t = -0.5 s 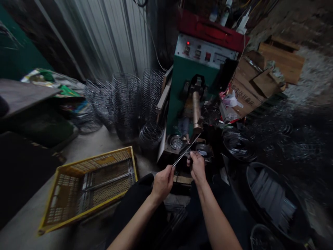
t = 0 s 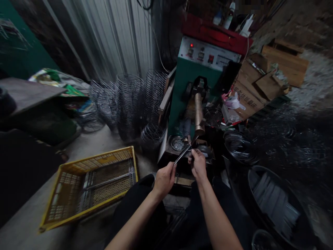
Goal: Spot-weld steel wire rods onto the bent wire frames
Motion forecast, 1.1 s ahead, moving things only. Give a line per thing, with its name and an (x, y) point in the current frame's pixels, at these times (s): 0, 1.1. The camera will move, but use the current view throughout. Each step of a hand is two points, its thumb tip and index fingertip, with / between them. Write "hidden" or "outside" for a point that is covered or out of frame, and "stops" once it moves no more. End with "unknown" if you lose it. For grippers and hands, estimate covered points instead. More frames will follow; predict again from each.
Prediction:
left hand: (175, 166)/(175, 171) (177, 153)/(174, 160)

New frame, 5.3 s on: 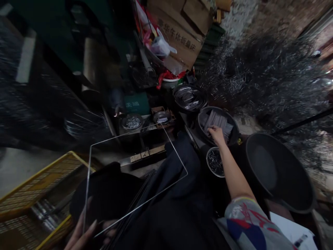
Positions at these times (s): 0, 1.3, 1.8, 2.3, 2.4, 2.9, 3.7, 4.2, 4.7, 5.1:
rectangular wire frame: (133, 177) (134, 168) (133, 167) (130, 168) (130, 168) (132, 164) (130, 159) (129, 157) stops
straight steel rod: hidden (137, 139) (128, 158) (126, 160) (129, 158) (130, 159) (130, 155) (129, 154) stops
left hand: (100, 222)/(90, 201) (107, 222)/(103, 205) (99, 226)/(92, 207) (99, 227)/(94, 206) (99, 228)/(94, 206) (97, 227)/(94, 203) (94, 224)/(91, 198) (95, 221)/(87, 197) (98, 223)/(83, 198) (97, 221)/(87, 196)
right hand: (208, 127)/(207, 128) (153, 187)/(138, 170) (143, 197)/(131, 179) (141, 194)/(133, 175) (143, 195)/(133, 176) (151, 199)/(135, 183) (154, 194)/(135, 181) (152, 192)/(133, 179) (149, 194)/(132, 179) (149, 191)/(134, 177)

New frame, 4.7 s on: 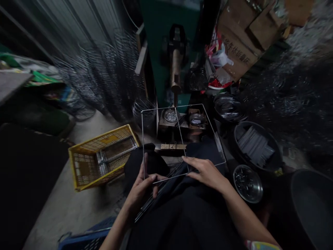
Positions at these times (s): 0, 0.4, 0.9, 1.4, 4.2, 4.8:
rectangular wire frame: (181, 140) (181, 139) (172, 96) (169, 89) (171, 127) (176, 119)
straight steel rod: (181, 136) (181, 136) (172, 94) (168, 87) hidden hidden
left hand: (158, 176)/(147, 156) (156, 174)/(148, 156) (153, 116)/(145, 106) (150, 107)/(145, 98) (165, 131)/(164, 133) (162, 133)/(161, 138)
right hand: (189, 175)/(182, 157) (189, 173)/(182, 156) (182, 117)/(182, 104) (179, 108)/(179, 97) (245, 152)/(247, 155) (180, 120)/(181, 125)

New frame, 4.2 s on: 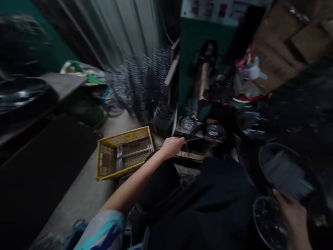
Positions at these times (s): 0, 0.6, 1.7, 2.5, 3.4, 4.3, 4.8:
rectangular wire frame: (190, 140) (197, 132) (194, 122) (189, 124) (193, 121) (179, 133) (113, 142)
short steel pin: hidden (200, 135) (196, 125) (196, 122) (198, 120) hidden hidden
left hand: (184, 143)/(182, 144) (181, 146)/(180, 149) (178, 137)/(179, 141) (179, 134)/(179, 139) (183, 131)/(185, 135) (169, 143)/(168, 147) (94, 151)/(100, 149)
right hand: (276, 186)/(279, 190) (201, 135)/(201, 139) (196, 125)/(198, 129) (196, 122)/(198, 127) (200, 119)/(200, 124) (210, 145)/(210, 147) unknown

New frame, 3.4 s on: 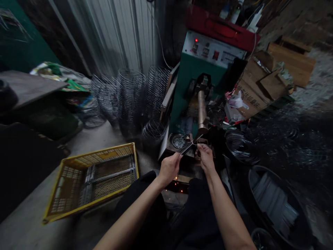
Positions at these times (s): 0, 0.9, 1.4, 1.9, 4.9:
rectangular wire frame: (190, 144) (175, 158) (88, 167) hidden hidden
left hand: (180, 156)/(181, 160) (164, 171)/(162, 174) (55, 182)/(66, 177) (98, 227)/(94, 237) outside/(151, 224)
right hand: (198, 144)/(197, 148) (208, 173)/(207, 174) unknown

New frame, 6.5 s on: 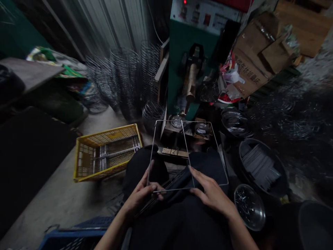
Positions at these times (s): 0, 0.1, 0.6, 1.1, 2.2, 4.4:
rectangular wire frame: (186, 153) (186, 153) (187, 153) (187, 148) (183, 103) hidden
straight steel rod: (187, 150) (187, 150) (188, 149) (188, 146) (184, 101) hidden
left hand: (157, 184)/(151, 165) (156, 185)/(151, 165) (156, 184)/(153, 163) (157, 181)/(151, 160) (161, 121)/(156, 109) unknown
right hand: (193, 190)/(190, 168) (193, 190)/(189, 168) (194, 189)/(188, 167) (194, 185)/(188, 163) (190, 123)/(192, 113) (239, 197)/(239, 196)

